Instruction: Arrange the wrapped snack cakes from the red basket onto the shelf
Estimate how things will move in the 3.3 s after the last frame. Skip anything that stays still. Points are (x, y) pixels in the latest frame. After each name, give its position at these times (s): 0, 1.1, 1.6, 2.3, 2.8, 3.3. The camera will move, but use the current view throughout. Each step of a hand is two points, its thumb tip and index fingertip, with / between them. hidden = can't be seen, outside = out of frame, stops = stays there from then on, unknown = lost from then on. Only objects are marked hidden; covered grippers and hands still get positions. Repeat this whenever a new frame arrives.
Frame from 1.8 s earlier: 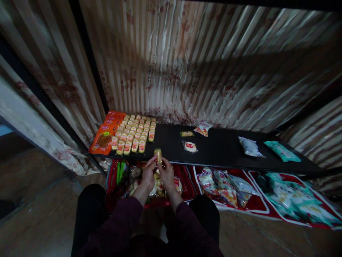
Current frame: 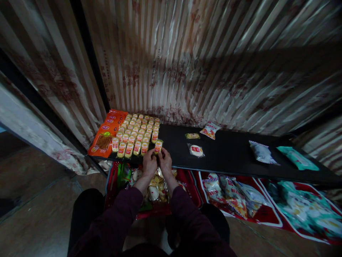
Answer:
left hand: (154, 157)/(157, 150) (157, 148)/(157, 144) (158, 148)/(158, 144) (157, 148)/(157, 145) (157, 150)/(157, 146) (157, 156)/(159, 152)
right hand: (160, 152)/(160, 148) (157, 148)/(157, 143) (157, 147)/(156, 143) (158, 147)/(156, 142) (157, 147)/(157, 142) (158, 153)/(158, 148)

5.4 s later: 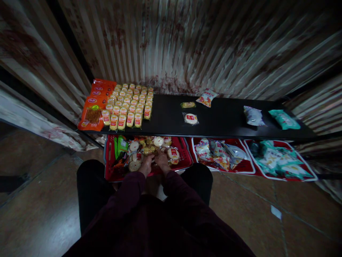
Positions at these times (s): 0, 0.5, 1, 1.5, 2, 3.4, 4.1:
yellow wrapped snack cake with red label: hidden hidden hidden (151, 150) (150, 150) (152, 151) (156, 145)
left hand: (156, 153)/(155, 153) (153, 153)/(154, 152) (147, 155)/(148, 156) (148, 150)/(147, 148) (143, 147)/(143, 149) (150, 156)/(148, 154) (154, 150)/(151, 148)
right hand: (157, 157)/(155, 151) (157, 153)/(157, 149) (161, 150)/(161, 147) (156, 151)/(158, 150) (156, 151)/(158, 149) (155, 150)/(157, 148) (161, 146)/(160, 145)

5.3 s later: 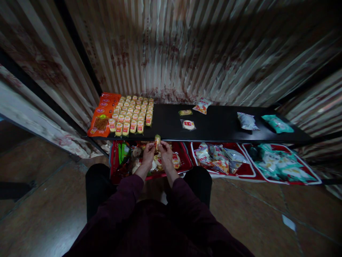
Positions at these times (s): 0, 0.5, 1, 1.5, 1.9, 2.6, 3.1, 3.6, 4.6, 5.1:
yellow wrapped snack cake with red label: (157, 142) (156, 141) (155, 143) (154, 143) (154, 143) (156, 142) (157, 141) (157, 140) (154, 130) (152, 126)
left hand: (156, 148)/(155, 145) (158, 146)/(156, 145) (154, 146)/(155, 146) (154, 146)/(154, 146) (154, 146)/(154, 146) (154, 146)/(153, 144) (155, 149)/(154, 143) (155, 147)/(153, 142) (149, 140)/(151, 133) (148, 136)/(151, 129)
right hand: (159, 145)/(160, 142) (161, 144)/(159, 142) (161, 145)/(158, 143) (160, 145)/(158, 142) (159, 147)/(155, 144) (159, 147)/(157, 144) (156, 147)/(157, 143) (157, 145)/(156, 142) (155, 135)/(154, 133) (154, 131)/(153, 129)

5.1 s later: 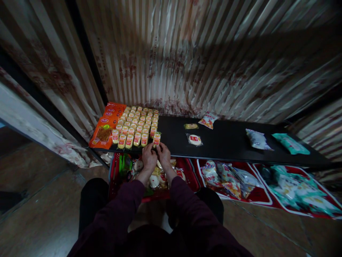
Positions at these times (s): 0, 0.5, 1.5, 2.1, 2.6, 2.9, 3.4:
left hand: (152, 152)/(155, 144) (154, 151)/(156, 141) (153, 151)/(156, 141) (154, 151)/(158, 140) (153, 152)/(157, 141) (153, 153)/(157, 143) (155, 158)/(160, 149)

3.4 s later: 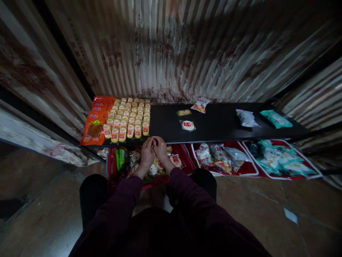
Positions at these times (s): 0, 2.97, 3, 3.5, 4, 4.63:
left hand: (151, 148)/(154, 138) (158, 166)/(159, 163) (157, 166)/(158, 162) (155, 165)/(157, 163) (154, 162)/(155, 159) (152, 163)/(150, 154)
right hand: (154, 141)/(151, 139) (163, 166)/(159, 160) (162, 165)/(159, 160) (157, 163)/(158, 161) stops

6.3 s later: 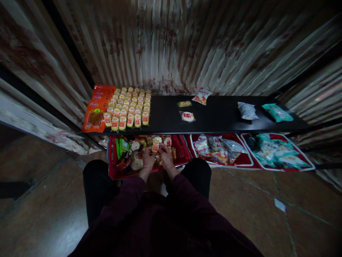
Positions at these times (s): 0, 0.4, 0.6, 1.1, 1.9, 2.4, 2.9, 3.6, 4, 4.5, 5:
yellow wrapped snack cake with red label: (156, 146) (156, 145) (156, 144) (155, 141) (155, 138) (155, 137) (153, 138) stops
left hand: (155, 152)/(153, 149) (155, 150)/(154, 147) (154, 150)/(154, 146) (156, 146)/(155, 142) stops
right hand: (158, 149)/(159, 144) (159, 148)/(159, 143) (159, 147)/(159, 141) (159, 144)/(158, 139) (157, 141)/(158, 137) (156, 141)/(157, 136) (157, 142)/(155, 138) (158, 143)/(157, 137) (157, 143)/(156, 137) (158, 144)/(153, 139) (154, 144)/(151, 141)

